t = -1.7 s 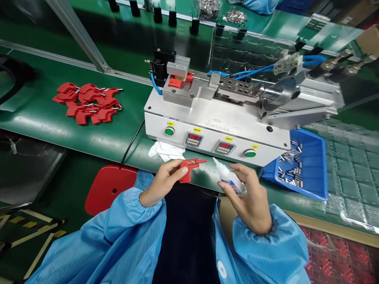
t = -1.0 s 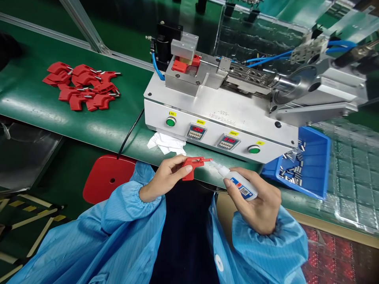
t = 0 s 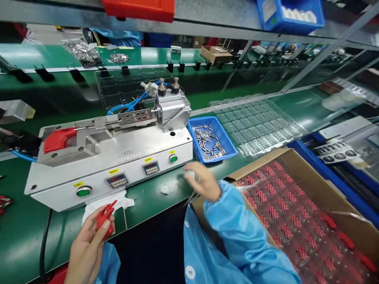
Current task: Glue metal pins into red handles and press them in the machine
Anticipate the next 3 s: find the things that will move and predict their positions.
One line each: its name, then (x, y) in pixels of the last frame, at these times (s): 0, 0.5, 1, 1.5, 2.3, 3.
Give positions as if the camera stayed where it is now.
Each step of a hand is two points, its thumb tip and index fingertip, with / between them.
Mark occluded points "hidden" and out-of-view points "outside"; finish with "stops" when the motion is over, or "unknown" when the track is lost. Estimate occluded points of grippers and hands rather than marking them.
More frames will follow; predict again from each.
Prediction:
red plastic handle: (105, 219) (101, 221) (30, 188) outside outside (67, 125)
red plastic handle: (58, 140) (58, 140) (58, 140) (58, 140) (58, 126) outside
left hand: (109, 215)/(104, 205) (105, 217)/(101, 209) (38, 184)/(32, 175) outside outside (69, 127)/(70, 125)
right hand: (184, 173)/(181, 168) (202, 143)/(204, 144) (89, 114)/(88, 116) (90, 110)/(87, 110) (66, 116)/(66, 116) (155, 136)/(151, 131)

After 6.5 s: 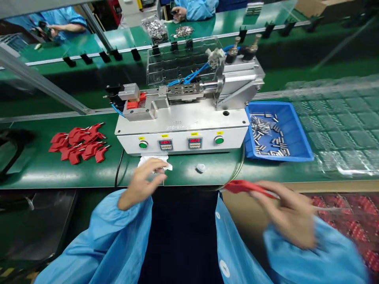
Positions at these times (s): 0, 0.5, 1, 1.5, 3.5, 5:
red plastic handle: (134, 103) (134, 103) (134, 103) (134, 103) (134, 103) (140, 83)
red plastic handle: (240, 187) (166, 172) (165, 171) (166, 171) (132, 178) (89, 74)
left hand: (161, 172)/(165, 165) (167, 171)/(171, 175) (166, 171)/(170, 172) (167, 172)/(170, 173) (131, 175)/(136, 168) (95, 78)/(94, 64)
right hand: (235, 186)/(233, 182) (197, 169)/(200, 163) (195, 172)/(197, 170) (194, 173)/(197, 172) unknown

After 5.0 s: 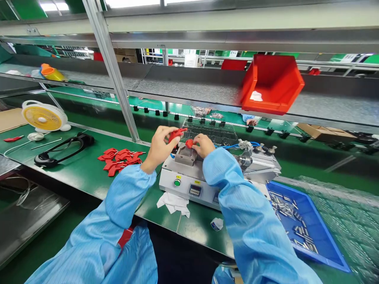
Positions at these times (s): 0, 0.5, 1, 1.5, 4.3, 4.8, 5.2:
red plastic handle: (190, 144) (216, 173) (216, 174) (134, 176) stops
red plastic handle: (175, 136) (192, 148) (189, 149) (183, 152) stops
left hand: (176, 138)/(178, 131) (188, 150)/(189, 147) (186, 149)/(187, 152) (178, 170)/(179, 169) unknown
right hand: (193, 145)/(193, 146) (225, 175)/(222, 175) (226, 176)/(222, 172) (245, 198)/(243, 195) unknown

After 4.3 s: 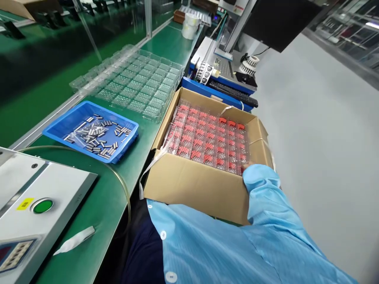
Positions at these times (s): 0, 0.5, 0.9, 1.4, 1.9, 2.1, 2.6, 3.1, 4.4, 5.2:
small white glue bottle: (77, 240) (77, 240) (77, 240) (77, 240) (48, 263) (47, 263) (45, 242) (38, 256) stops
red plastic handle: hidden (249, 135) hidden outside outside outside outside outside hidden hidden

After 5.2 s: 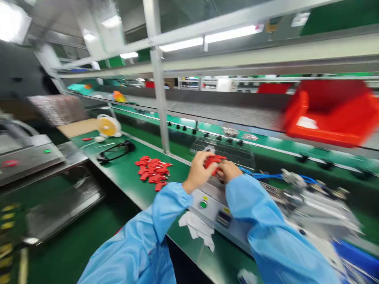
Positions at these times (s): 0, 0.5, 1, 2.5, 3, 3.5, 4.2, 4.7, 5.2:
small white glue bottle: (247, 277) (247, 277) (247, 277) (247, 277) (247, 277) (247, 277) (235, 278) (232, 272) (232, 273)
red plastic handle: (220, 171) (226, 169) (236, 199) hidden (230, 200) stops
red plastic handle: (212, 161) (205, 159) (217, 172) hidden hidden (209, 173) stops
red plastic handle: hidden hidden hidden hidden hidden hidden (204, 259) (203, 253) (203, 250)
left hand: (213, 162)/(214, 156) (208, 159)/(208, 151) (213, 171)/(216, 170) unknown
right hand: (218, 171)/(217, 173) (230, 167)/(231, 169) (246, 204)/(244, 204) unknown

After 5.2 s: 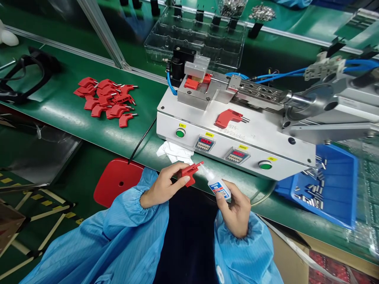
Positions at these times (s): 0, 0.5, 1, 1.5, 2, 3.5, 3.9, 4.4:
red plastic handle: (189, 174) (189, 175) (191, 176) (190, 174) (186, 174) (180, 163) (158, 162) (169, 160)
small metal pin: hidden hidden hidden hidden hidden (237, 69) (233, 76) hidden
left hand: (190, 176)/(193, 168) (189, 177)/(194, 170) (190, 178)/(195, 170) (190, 176)/(195, 169) (188, 171)/(192, 166) (188, 164)/(187, 153) (164, 162)/(166, 154) (172, 159)/(171, 151)
right hand: (217, 188)/(214, 184) (220, 189)/(215, 186) (225, 184)/(223, 196) (219, 184)/(210, 193) (219, 188)/(217, 181) (238, 76)/(230, 74) (230, 78)/(222, 75) (232, 76)/(222, 80)

